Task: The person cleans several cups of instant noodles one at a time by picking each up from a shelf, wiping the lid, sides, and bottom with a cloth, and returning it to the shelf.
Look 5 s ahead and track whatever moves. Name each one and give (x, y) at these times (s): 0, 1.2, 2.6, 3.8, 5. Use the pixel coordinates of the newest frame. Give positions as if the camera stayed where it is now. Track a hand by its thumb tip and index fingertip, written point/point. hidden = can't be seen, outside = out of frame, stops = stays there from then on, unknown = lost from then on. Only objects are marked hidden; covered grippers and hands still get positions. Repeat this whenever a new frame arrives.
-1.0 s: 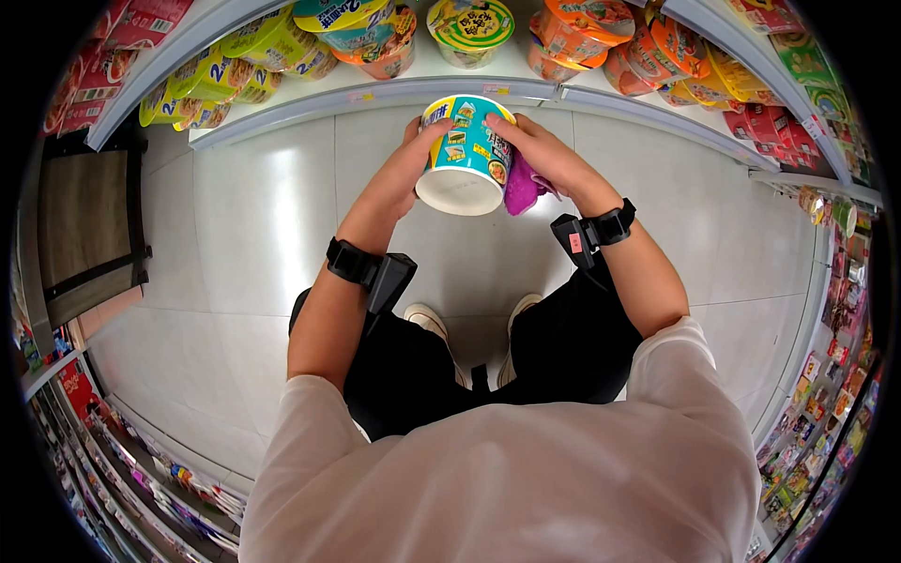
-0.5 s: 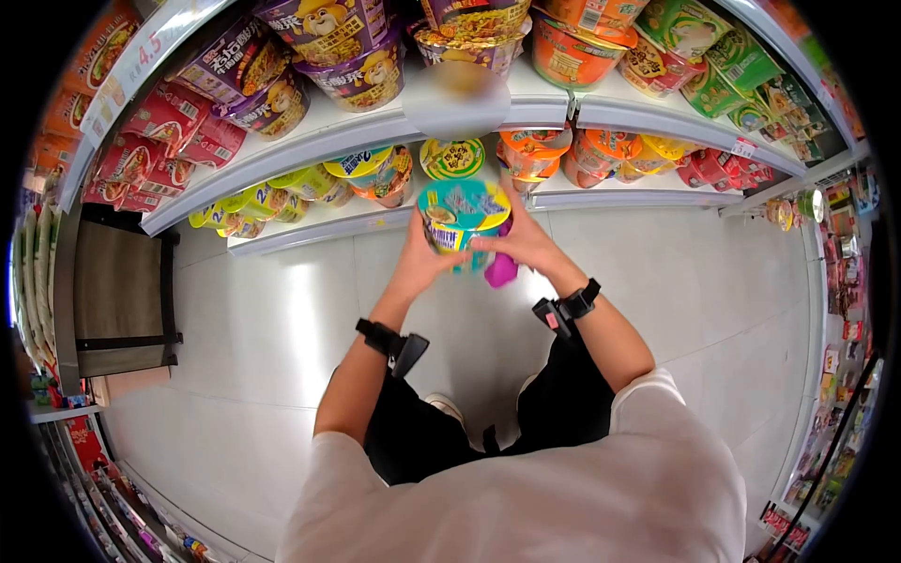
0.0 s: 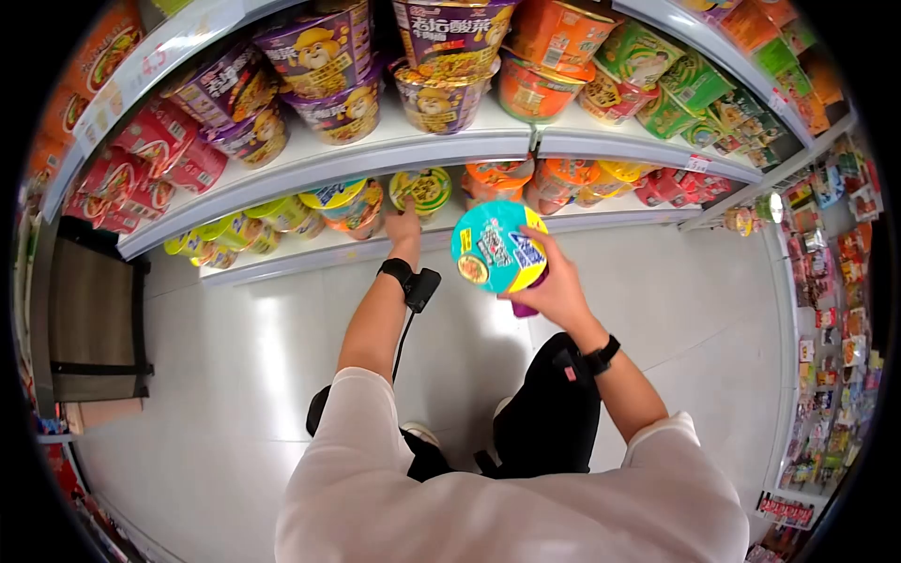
teal instant noodle cup: (500, 248) (423, 190) stops
green and yellow instant noodle cup: (420, 191) (409, 287) (447, 383) (620, 480) (576, 410)
purple cleaning cloth: (527, 298) (475, 289) (453, 399) (676, 333) (674, 318)
left hand: (411, 199)/(408, 207) (389, 301)/(390, 306) (410, 400)/(413, 372) outside/(455, 370) (394, 364)/(512, 332)
right hand: (502, 295)/(524, 229) (443, 256)/(462, 231) (472, 446)/(460, 396) (734, 340)/(659, 326) (714, 306)/(627, 306)

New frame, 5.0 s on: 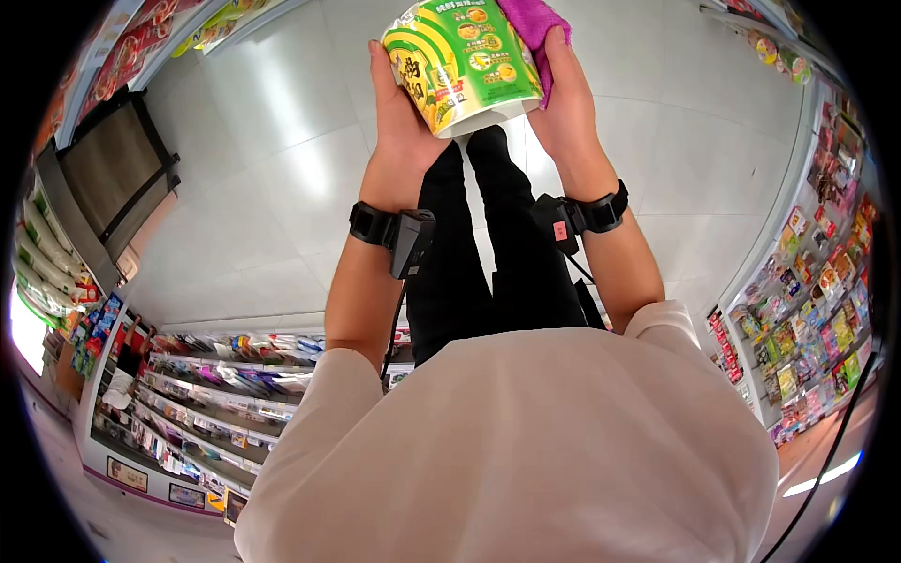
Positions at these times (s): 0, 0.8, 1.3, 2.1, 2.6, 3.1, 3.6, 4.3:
green and yellow instant noodle cup: (463, 63) (455, 85) (399, 87) (415, 48) (474, 49) (441, 59) (412, 24) (416, 16)
purple cleaning cloth: (536, 31) (520, 29) (455, 40) (469, 107) (555, 6) (502, 24) (540, 64) (541, 70)
left hand: (371, 44)/(439, 26) (368, 90)/(431, 58) (320, 93)/(391, 52) (348, 60)/(424, 33) (383, 41)/(424, 24) (380, 56)/(454, 36) (361, 28)/(428, 5) (356, 27)/outside
right hand: (558, 31)/(512, 19) (538, 57)/(501, 35) (477, 84)/(480, 13) (510, 106)/(488, 92) (583, 31)/outside (529, 56)/(504, 16) (565, 59)/(551, 50) (540, 66)/(539, 55)

